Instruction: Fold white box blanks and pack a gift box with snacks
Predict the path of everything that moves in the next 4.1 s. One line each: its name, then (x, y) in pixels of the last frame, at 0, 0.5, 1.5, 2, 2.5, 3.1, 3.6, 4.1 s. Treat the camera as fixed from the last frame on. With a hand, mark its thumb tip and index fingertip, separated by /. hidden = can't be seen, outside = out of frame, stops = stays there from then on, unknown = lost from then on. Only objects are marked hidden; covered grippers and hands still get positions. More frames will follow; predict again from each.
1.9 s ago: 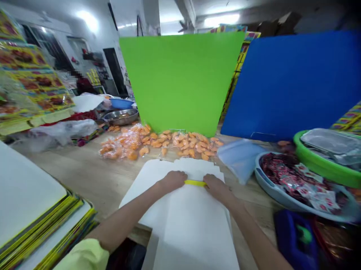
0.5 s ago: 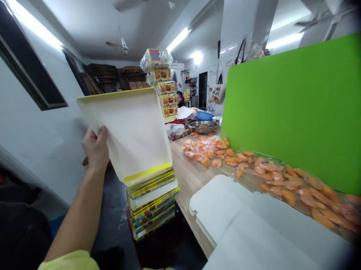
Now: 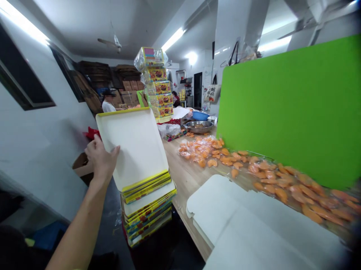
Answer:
white box blank with yellow edges: (135, 148) (162, 159) stops
white box blank with yellow edges: (265, 244) outside (321, 263) (285, 241) (280, 258) (284, 244) (291, 255) (293, 260)
left hand: (121, 145)/(98, 135) (204, 200)/(204, 186) unknown

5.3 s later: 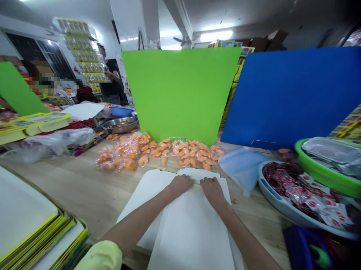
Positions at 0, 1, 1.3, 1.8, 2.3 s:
white box blank with yellow edges: (193, 231) (187, 221) (191, 221) (198, 227) (196, 231)
left hand: (188, 184)/(191, 185) (177, 179)/(175, 175) (175, 181)/(177, 178) (178, 182)/(178, 185) (181, 184)/(178, 178)
right hand: (205, 185)/(202, 186) (221, 195)/(219, 183) (218, 193)/(219, 181) (218, 187)/(214, 189) (220, 194)/(219, 182)

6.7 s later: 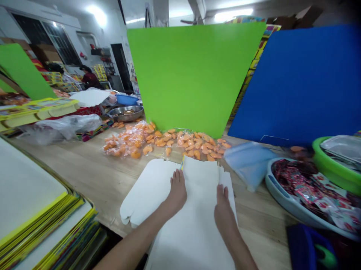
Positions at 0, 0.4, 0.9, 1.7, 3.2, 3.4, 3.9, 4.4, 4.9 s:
white box blank with yellow edges: (196, 218) (196, 217) (199, 208) (198, 215) (199, 194) (192, 189) (206, 217) (203, 218) (203, 225)
left hand: (182, 189)/(180, 173) (189, 183)/(186, 177) (185, 165)/(188, 162) (182, 162)/(186, 168) (166, 166)/(172, 156) (165, 218)/(169, 197) (187, 168)/(187, 164) (184, 172)/(184, 171) (188, 176)/(185, 181)
right hand: (216, 197)/(217, 185) (209, 191)/(212, 189) (222, 173)/(218, 170) unknown

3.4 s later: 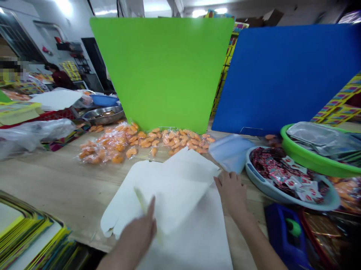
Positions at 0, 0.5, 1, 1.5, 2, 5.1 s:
white box blank with yellow edges: (176, 187) (192, 213) (188, 215) (188, 221) (188, 226) outside
left hand: (150, 223)/(154, 199) (172, 167)/(172, 163) (169, 171)/(170, 170) (173, 175)/(170, 181) (177, 179)/(176, 178) (115, 202)/(111, 187)
right hand: (217, 177)/(222, 174) (214, 182)/(212, 168) (207, 177)/(206, 174) (210, 181)/(209, 177) (212, 183)/(209, 184) (215, 198)/(221, 188)

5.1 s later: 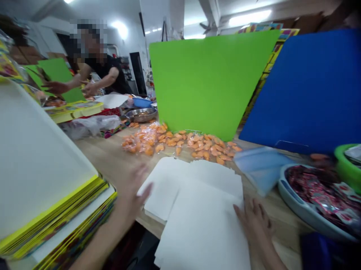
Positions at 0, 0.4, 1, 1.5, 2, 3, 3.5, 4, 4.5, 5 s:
white box blank with yellow edges: (206, 229) (206, 219) (200, 214) (207, 211) (206, 219) (211, 217) stops
left hand: (154, 181)/(151, 169) (192, 195)/(189, 182) (187, 181)/(185, 170) (188, 179)/(184, 173) (191, 183)/(185, 169) (188, 187)/(190, 166) (209, 192)/(207, 179) (193, 168)/(197, 164) (198, 163)/(199, 169) (194, 162)/(200, 168)
right hand: (238, 206)/(246, 199) (238, 208)/(244, 200) (228, 204)/(228, 198) (242, 198)/(242, 193) (236, 198)/(242, 189) (236, 199)/(237, 181) (215, 191)/(228, 187) unknown

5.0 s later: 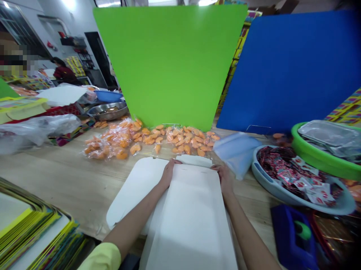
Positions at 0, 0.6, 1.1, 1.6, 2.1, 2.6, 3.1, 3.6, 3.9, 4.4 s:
white box blank with yellow edges: (193, 218) (193, 224) (193, 225) (185, 176) (186, 218) (191, 220) (191, 222) (191, 228) (192, 233) (192, 236)
left hand: (174, 160)/(181, 166) (184, 172)/(185, 172) (186, 171)/(188, 172) (151, 194)/(159, 176) (174, 170)/(173, 167) (172, 171)/(174, 167) (172, 171)/(173, 179) (171, 172)/(174, 177) (179, 179)/(180, 179) (179, 182)/(182, 182)
right hand: (221, 166)/(212, 172) (205, 175)/(203, 174) (206, 174)/(203, 174) (230, 172)/(231, 168) (219, 182)/(219, 173) (215, 176)/(211, 178) (214, 179)/(212, 180) (221, 174)/(212, 180) (209, 183)/(206, 183) (208, 184)/(205, 185)

